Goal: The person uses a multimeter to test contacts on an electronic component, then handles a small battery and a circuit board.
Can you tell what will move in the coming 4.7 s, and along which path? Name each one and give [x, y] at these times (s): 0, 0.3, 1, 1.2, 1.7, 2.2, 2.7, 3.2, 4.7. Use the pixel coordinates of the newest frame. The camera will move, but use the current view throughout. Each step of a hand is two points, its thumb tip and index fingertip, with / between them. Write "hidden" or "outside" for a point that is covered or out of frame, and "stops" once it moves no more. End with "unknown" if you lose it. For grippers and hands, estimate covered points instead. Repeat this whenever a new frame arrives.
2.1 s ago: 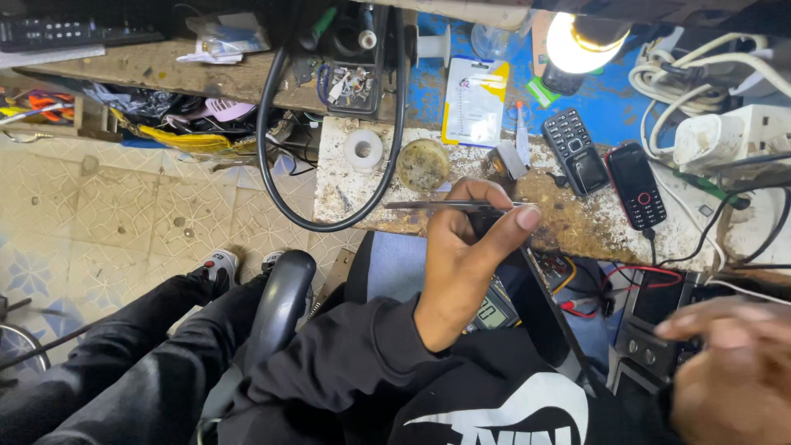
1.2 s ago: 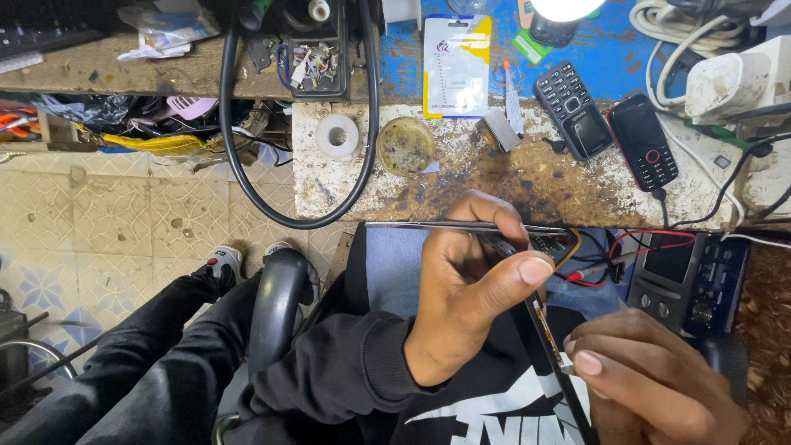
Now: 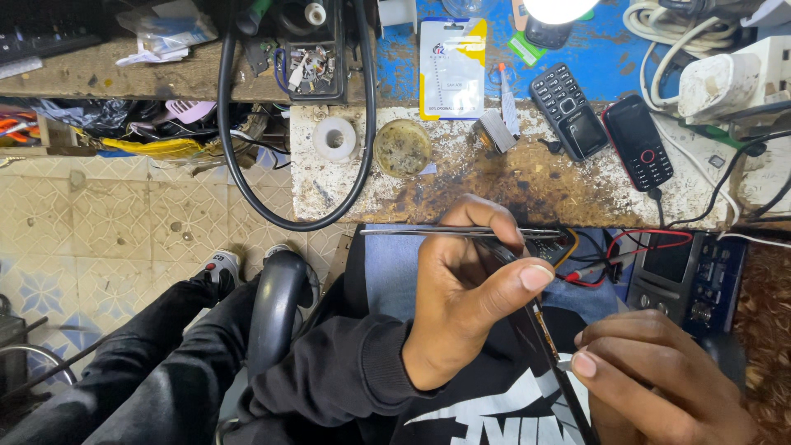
metal tweezers: [460, 231] [455, 234] [455, 237] [454, 237] [445, 239] [441, 242] [438, 244] [437, 247] [441, 251]
left hand: [547, 267]/[511, 246] [543, 270]/[506, 247] [541, 275]/[500, 244] [540, 277]/[500, 247] [539, 272]/[498, 247] [540, 278]/[492, 247] [542, 279]/[494, 248] [541, 278]/[492, 252] [544, 283]/[494, 259]
right hand: [585, 382]/[577, 357] [604, 380]/[596, 360] [583, 384]/[586, 355] [583, 388]/[585, 363] [575, 390]/[584, 377] [573, 372]/[568, 371] [564, 373]/[564, 378] [567, 372]/[563, 373] [599, 384]/[563, 370]

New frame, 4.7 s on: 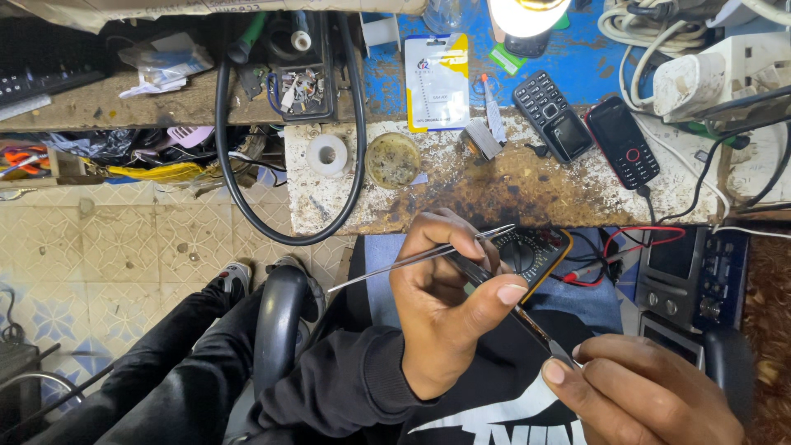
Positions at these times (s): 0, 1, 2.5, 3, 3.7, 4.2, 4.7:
thin black smartphone: [529, 324] [530, 318] [536, 329] [539, 335] [539, 330] [546, 342] [550, 347]
metal tweezers: [423, 256] [423, 255] [432, 249] [436, 250] [431, 248] [448, 246] [451, 249]
left hand: [520, 281]/[473, 261] [518, 270]/[473, 256] [519, 271]/[478, 254] [526, 276]/[483, 256] [520, 269]/[476, 251] [533, 282]/[492, 258] [536, 289]/[493, 263]
right hand: [588, 379]/[552, 366] [572, 374]/[547, 357] [579, 357]/[585, 355] [586, 355]/[581, 347] [578, 351]/[575, 343] [584, 359]/[568, 346] [596, 366]/[569, 357]

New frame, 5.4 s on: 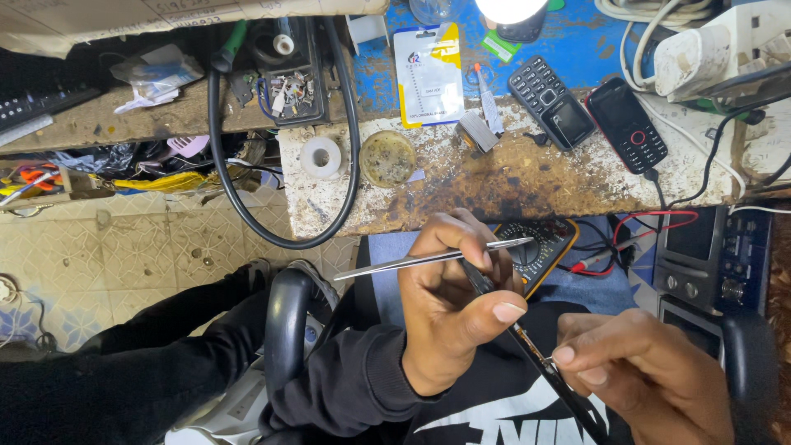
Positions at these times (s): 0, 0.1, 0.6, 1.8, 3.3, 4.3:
metal tweezers: [433, 258] [433, 258] [437, 255] [441, 253] [444, 253] [445, 243]
left hand: [521, 298]/[478, 266] [520, 299]/[477, 267] [525, 293]/[482, 263] [525, 285]/[485, 263] [523, 293]/[486, 266] [516, 273]/[483, 254]
right hand: [589, 376]/[559, 367] [586, 380]/[553, 370] [586, 360]/[561, 354] [587, 342]/[567, 352] [585, 375]/[569, 370] [593, 243]/[587, 229]

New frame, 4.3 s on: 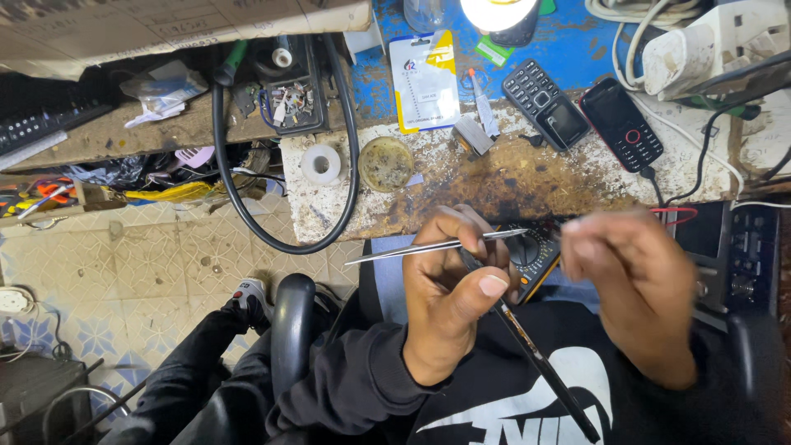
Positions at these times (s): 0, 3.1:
thin black smartphone: [529, 345] [488, 319]
metal tweezers: [435, 246] [368, 243]
left hand: [503, 273]/[472, 256] [435, 249]/[412, 237]
right hand: [582, 243]/[576, 229] [716, 398]/[692, 374]

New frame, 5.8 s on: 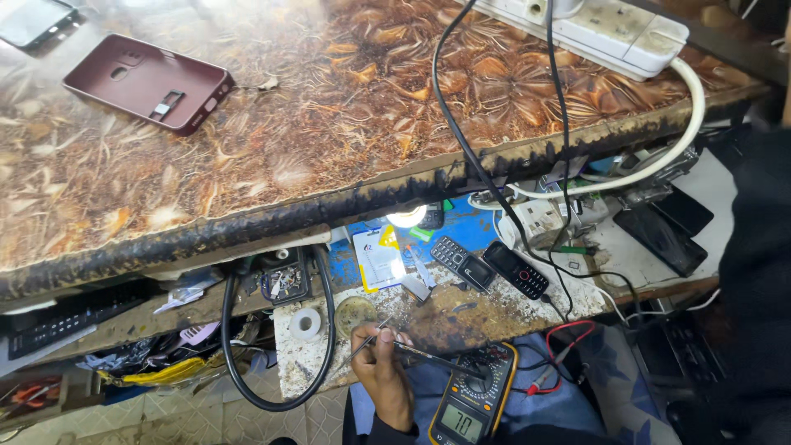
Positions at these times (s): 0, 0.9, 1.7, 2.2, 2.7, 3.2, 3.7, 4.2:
thin black smartphone: [435, 358] [436, 359] [433, 308] [425, 310] [429, 315] [435, 308] stops
metal tweezers: [368, 341] [359, 365] [384, 303] [390, 289] [397, 291] [355, 368] [396, 413] [390, 388]
small silver metal block: [417, 287] [417, 287] [417, 287] [419, 296] stops
left hand: [387, 333]/[379, 337] [382, 339]/[376, 346] [393, 280]/[396, 277] [408, 276]/[407, 277] [411, 279]/[411, 280] [367, 322]/[380, 319] [372, 388]/[371, 379] [377, 375]/[375, 354]

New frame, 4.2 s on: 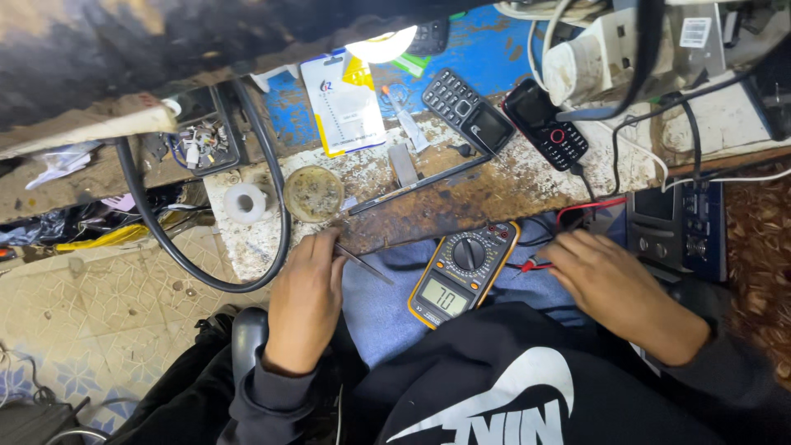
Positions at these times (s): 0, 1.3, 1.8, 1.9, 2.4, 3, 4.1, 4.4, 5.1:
metal tweezers: [362, 263] [310, 246] [322, 241] stops
red multimeter probe: [534, 266] [564, 324] [679, 332] [712, 354] [651, 305] [592, 257] [665, 317] [581, 347] [550, 307]
black-tipped multimeter probe: hidden hidden hidden hidden hidden hidden [507, 347] [451, 398] [396, 380]
left hand: [342, 261]/[339, 236] [284, 285]/[275, 273] [311, 260]/[294, 249] [319, 260]/[300, 252] [590, 313]/[590, 295] [580, 292]/[577, 282] [527, 415]/[530, 390] [503, 383]/[506, 346] [436, 341]/[420, 333]
right hand: [550, 275]/[543, 257] [573, 337]/[549, 325] [776, 355]/[704, 332] outside/[769, 322] outside [586, 266]/[581, 271] [627, 314]/[612, 259] [542, 337]/[529, 311] [555, 313]/[530, 339]

